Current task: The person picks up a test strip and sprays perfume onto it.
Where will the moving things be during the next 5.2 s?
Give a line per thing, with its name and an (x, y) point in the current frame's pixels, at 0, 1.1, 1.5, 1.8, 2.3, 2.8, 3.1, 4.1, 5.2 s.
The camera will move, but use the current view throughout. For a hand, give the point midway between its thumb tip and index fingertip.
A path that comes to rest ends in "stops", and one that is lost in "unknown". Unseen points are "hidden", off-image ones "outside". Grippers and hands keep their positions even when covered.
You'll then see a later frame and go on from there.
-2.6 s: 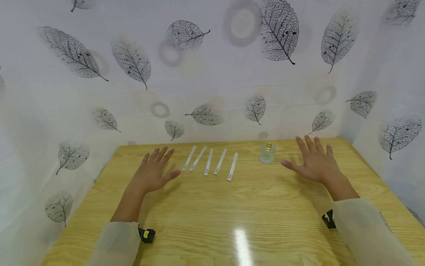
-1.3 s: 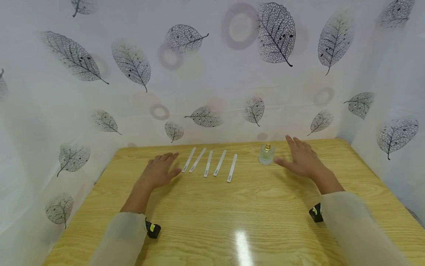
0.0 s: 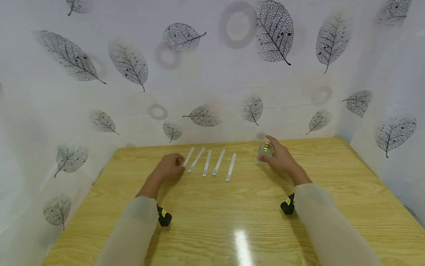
glass perfume bottle with gold nozzle: (266, 152) (264, 154) (262, 152) (262, 150) (262, 144) (257, 145) (252, 143) (248, 140) (247, 144)
white paper test strip: (187, 158) (185, 159) (185, 158) (188, 158) (187, 158) (182, 156) (189, 149) (224, 141) (236, 146)
left hand: (184, 163) (182, 165) (181, 165) (181, 165) (180, 165) (178, 161) (186, 157) (221, 152) (231, 160)
right hand: (263, 146) (256, 148) (258, 146) (258, 144) (257, 141) (254, 141) (249, 139) (245, 137) (246, 140)

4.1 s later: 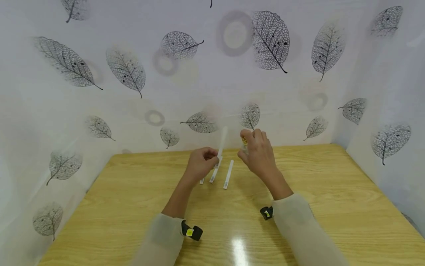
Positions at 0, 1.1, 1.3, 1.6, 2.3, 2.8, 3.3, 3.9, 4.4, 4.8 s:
white paper test strip: (221, 147) (234, 152) stops
left hand: (218, 159) (228, 166) stops

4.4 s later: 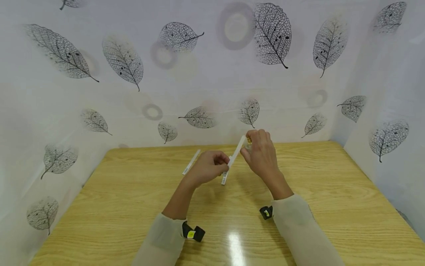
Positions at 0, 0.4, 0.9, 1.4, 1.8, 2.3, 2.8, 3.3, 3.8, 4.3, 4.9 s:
white paper test strip: (236, 151) (235, 151) (215, 143) (190, 147) (179, 155) (175, 162) (174, 163) (175, 164) (176, 164) (180, 157) (180, 157)
left hand: (229, 166) (227, 164) (210, 154) (185, 154) (174, 161) (169, 166) (168, 168) (168, 169) (168, 169) (174, 166) (185, 171)

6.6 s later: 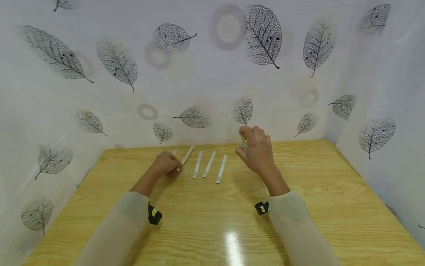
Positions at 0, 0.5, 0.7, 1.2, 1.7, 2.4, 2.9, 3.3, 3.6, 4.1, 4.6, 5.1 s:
white paper test strip: (186, 157) (191, 154) (198, 153) (208, 155) (216, 156) (223, 150) (223, 152) (222, 153) (222, 152) (222, 152) (221, 154) (219, 153)
left hand: (181, 167) (185, 163) (190, 164) (200, 167) (206, 169) (212, 166) stops

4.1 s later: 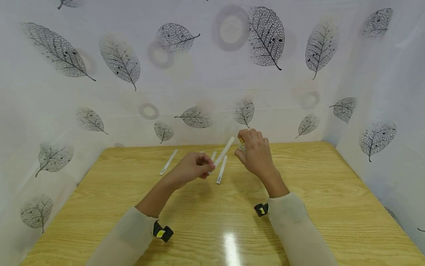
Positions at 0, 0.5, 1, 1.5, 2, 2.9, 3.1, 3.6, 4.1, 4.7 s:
white paper test strip: (224, 152) (222, 154) (220, 154) (203, 153) (184, 154) (176, 160) (177, 160) (176, 162) (180, 154) (180, 154)
left hand: (213, 168) (214, 168) (212, 168) (197, 165) (181, 163) (172, 167) (172, 169) (172, 172) (177, 170) (190, 174)

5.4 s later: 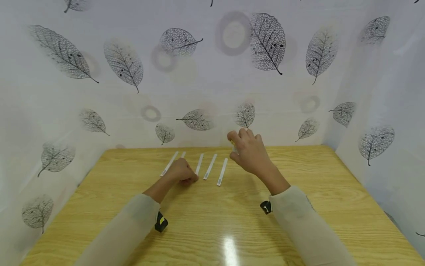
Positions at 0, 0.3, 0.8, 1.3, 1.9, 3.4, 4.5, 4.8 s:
white paper test strip: (199, 166) (197, 166) (196, 165) (194, 164) (197, 161) (219, 160) stops
left hand: (193, 181) (189, 179) (188, 177) (187, 177) (191, 170) (212, 176) stops

